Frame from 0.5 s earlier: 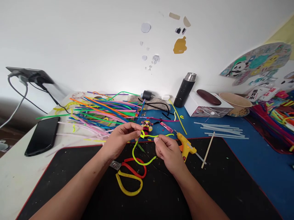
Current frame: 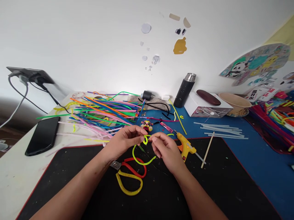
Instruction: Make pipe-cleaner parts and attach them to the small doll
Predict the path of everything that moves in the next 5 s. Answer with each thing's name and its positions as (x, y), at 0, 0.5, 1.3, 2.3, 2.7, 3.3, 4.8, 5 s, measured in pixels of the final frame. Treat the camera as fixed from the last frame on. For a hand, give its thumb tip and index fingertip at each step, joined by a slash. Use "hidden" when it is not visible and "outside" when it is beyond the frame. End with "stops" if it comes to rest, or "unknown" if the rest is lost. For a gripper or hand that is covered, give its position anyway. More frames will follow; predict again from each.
small neon-yellow pipe-cleaner loop: (146, 140) (146, 143) (147, 143) (149, 143) (150, 149) stops
left hand: (147, 138)/(147, 134) (147, 138)/(148, 136) (148, 142)/(149, 137) (142, 128)/(141, 130) (141, 128)/(141, 131) (142, 130)/(142, 132) stops
right hand: (152, 136)/(150, 141) (147, 140)/(150, 145) (148, 139)/(149, 145) (151, 141)/(152, 145) (157, 144)/(156, 148) (150, 151)/(150, 149) (156, 144)/(154, 144) (159, 143)/(156, 144)

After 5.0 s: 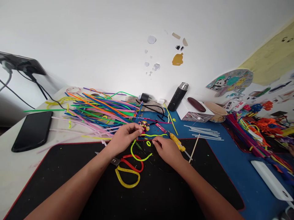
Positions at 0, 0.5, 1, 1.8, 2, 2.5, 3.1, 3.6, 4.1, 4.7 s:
left hand: (145, 130)/(143, 132) (145, 129)/(143, 131) (140, 123)/(137, 127) (139, 122)/(138, 124) (139, 122)/(138, 124) (149, 138)/(147, 137) (154, 152)/(150, 151) (152, 145)/(145, 150) (121, 115)/(120, 121) (107, 105)/(105, 116)
right hand: (155, 142)/(152, 143) (153, 146)/(150, 146) (155, 142)/(154, 145) (156, 144)/(156, 150) (156, 144)/(156, 151) (153, 144)/(154, 153) (151, 148)/(153, 159) (151, 142)/(151, 153) (146, 137)/(148, 147) (139, 119)/(141, 124)

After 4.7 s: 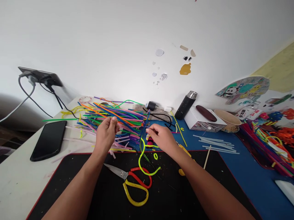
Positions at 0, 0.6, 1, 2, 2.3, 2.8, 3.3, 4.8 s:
straight green pipe cleaner: hidden hidden hidden (129, 123) (132, 123) (147, 140) (148, 145) (148, 144)
left hand: (117, 116)/(114, 128) (123, 118)/(118, 122) (126, 122)/(125, 132) (130, 129)/(132, 126) (130, 130)/(131, 125) (146, 144)/(152, 138) (148, 144)/(145, 145) (149, 144)/(147, 145)
right hand: (147, 130)/(149, 135) (141, 124)/(140, 123) (141, 125)/(141, 125) (144, 127)/(143, 128) (154, 132)/(155, 134) (163, 153)/(164, 157) (163, 158)/(163, 161) (162, 158)/(162, 160)

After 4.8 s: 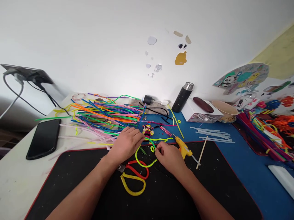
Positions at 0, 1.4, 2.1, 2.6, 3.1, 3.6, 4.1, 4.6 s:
straight green pipe cleaner: (144, 138) (132, 125) (139, 130) (139, 131) (140, 132) (141, 132) (144, 136) (145, 138)
left hand: (144, 138)/(143, 139) (131, 124)/(132, 126) (136, 129)/(137, 130) (138, 131)/(138, 131) (138, 131)/(139, 131) (139, 132)/(139, 132) (143, 137)/(144, 135) (144, 138)/(144, 138)
right hand: (158, 150)/(159, 153) (159, 142)/(159, 146) (157, 135)/(156, 139) (162, 134)/(160, 135) (157, 139)/(155, 140) (160, 140)/(158, 143) (158, 142)/(156, 145) (158, 142)/(156, 143)

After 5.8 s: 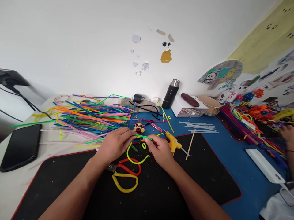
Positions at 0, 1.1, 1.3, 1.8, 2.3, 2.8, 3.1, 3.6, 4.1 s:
straight green pipe cleaner: (136, 136) (133, 130) (130, 128) (131, 129) (131, 129) (129, 127) (129, 127) (129, 127) (127, 126)
left hand: (135, 137)/(137, 135) (131, 132)/(131, 132) (129, 130)/(130, 130) (129, 130)/(130, 130) (129, 130)/(130, 130) (127, 129)/(129, 128) (127, 129)/(129, 128) (127, 129)/(129, 128) (124, 128)/(126, 127)
right hand: (145, 139)/(144, 142) (170, 137)/(168, 140) (157, 152)/(156, 151) (128, 179)/(129, 166) (128, 176)/(127, 170) (135, 141)/(136, 135) (136, 137)/(137, 139) (129, 138)/(134, 140) (129, 142)/(132, 145)

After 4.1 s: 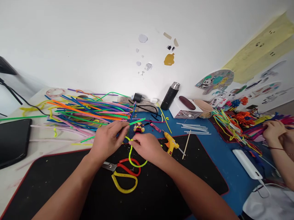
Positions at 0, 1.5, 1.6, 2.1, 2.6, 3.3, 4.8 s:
long bent neon-yellow pipe cleaner: (130, 155) (164, 112) stops
straight green pipe cleaner: (130, 125) (133, 128) (134, 129) (133, 129) (131, 126) (131, 127) (117, 117)
scissors with red and yellow handles: (120, 171) (120, 171) (120, 171) (120, 171) (118, 172) (119, 170) (163, 146)
left hand: (127, 127)/(128, 126) (132, 130)/(132, 130) (133, 130)/(133, 130) (131, 130)/(132, 130) (129, 128)/(131, 128) (129, 129)/(131, 128) (117, 120)/(117, 119)
right hand: (130, 141)/(132, 145) (144, 129)/(142, 130) (145, 130)/(142, 131) (147, 129)/(144, 130) (122, 184)/(121, 171) (127, 180)/(121, 172) (163, 151)/(157, 145)

